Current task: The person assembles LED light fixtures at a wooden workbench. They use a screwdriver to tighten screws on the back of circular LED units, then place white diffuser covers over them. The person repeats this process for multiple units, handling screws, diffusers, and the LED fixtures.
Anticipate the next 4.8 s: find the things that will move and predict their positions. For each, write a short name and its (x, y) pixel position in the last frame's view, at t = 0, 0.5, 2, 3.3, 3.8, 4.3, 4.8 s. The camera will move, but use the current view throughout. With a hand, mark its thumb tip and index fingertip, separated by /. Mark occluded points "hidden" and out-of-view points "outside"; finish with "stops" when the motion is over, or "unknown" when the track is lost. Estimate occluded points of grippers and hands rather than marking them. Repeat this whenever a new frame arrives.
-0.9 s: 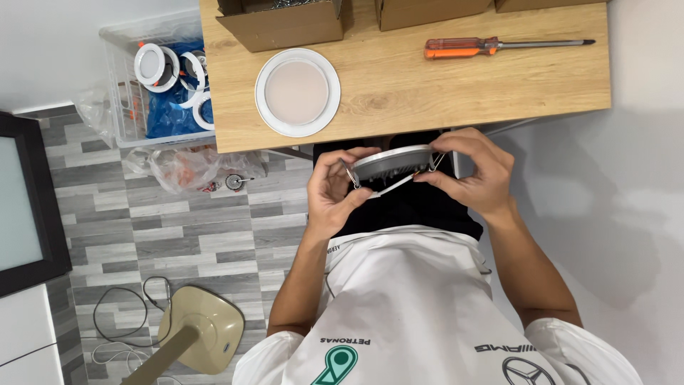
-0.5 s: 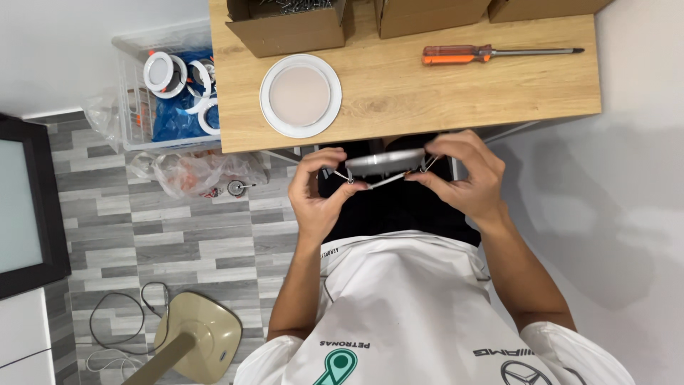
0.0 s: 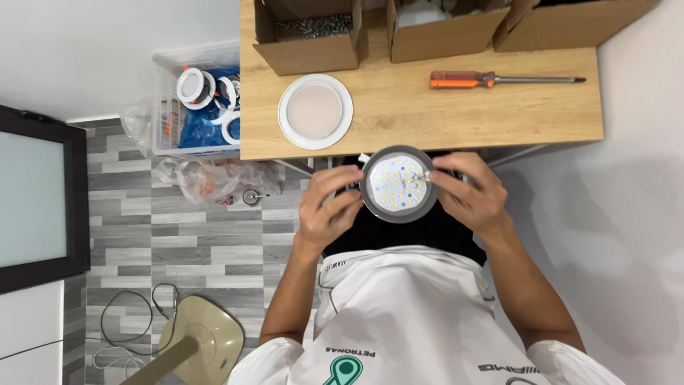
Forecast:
round grey LED housing with white lead: (399, 184) (408, 186) (380, 163) (328, 2) hidden hidden hidden
left hand: (372, 198)/(363, 199) (386, 207)/(372, 174) (373, 182)/(362, 165) (315, 23)/outside unknown
right hand: (437, 172)/(428, 179) (434, 203)/(442, 171) (403, 188)/(407, 180) (435, 143)/(435, 126) (423, 146)/(422, 139) stops

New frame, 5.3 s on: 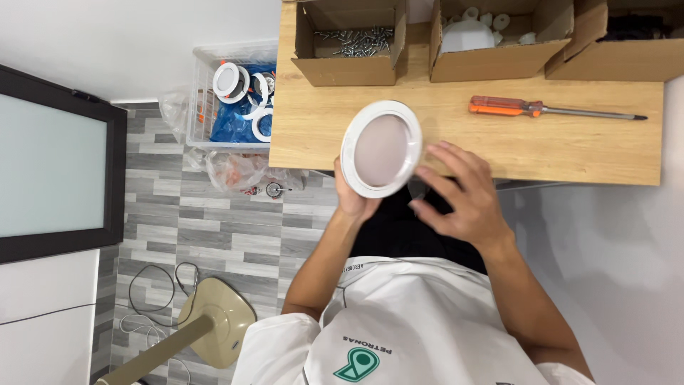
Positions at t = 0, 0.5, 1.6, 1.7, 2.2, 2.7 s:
white plastic trim ring: (382, 149) (424, 157) (548, 160) (552, 156) (495, 167) (476, 156)
frosted diffuser disc: (382, 151) (413, 161) (490, 21) (485, 23) (507, 29) (507, 29)
left hand: (344, 159)/(372, 136) (382, 159)/(411, 150) (514, 38)/(519, 22) (505, 43)/(506, 27) (452, 116)/(480, 107) (438, 165)/(450, 135)
right hand: (412, 203)/(419, 176) (437, 200)/(431, 184) (563, 212)/(546, 194) (568, 209)/(547, 190) (516, 208)/(499, 202) (496, 205)/(556, 157)

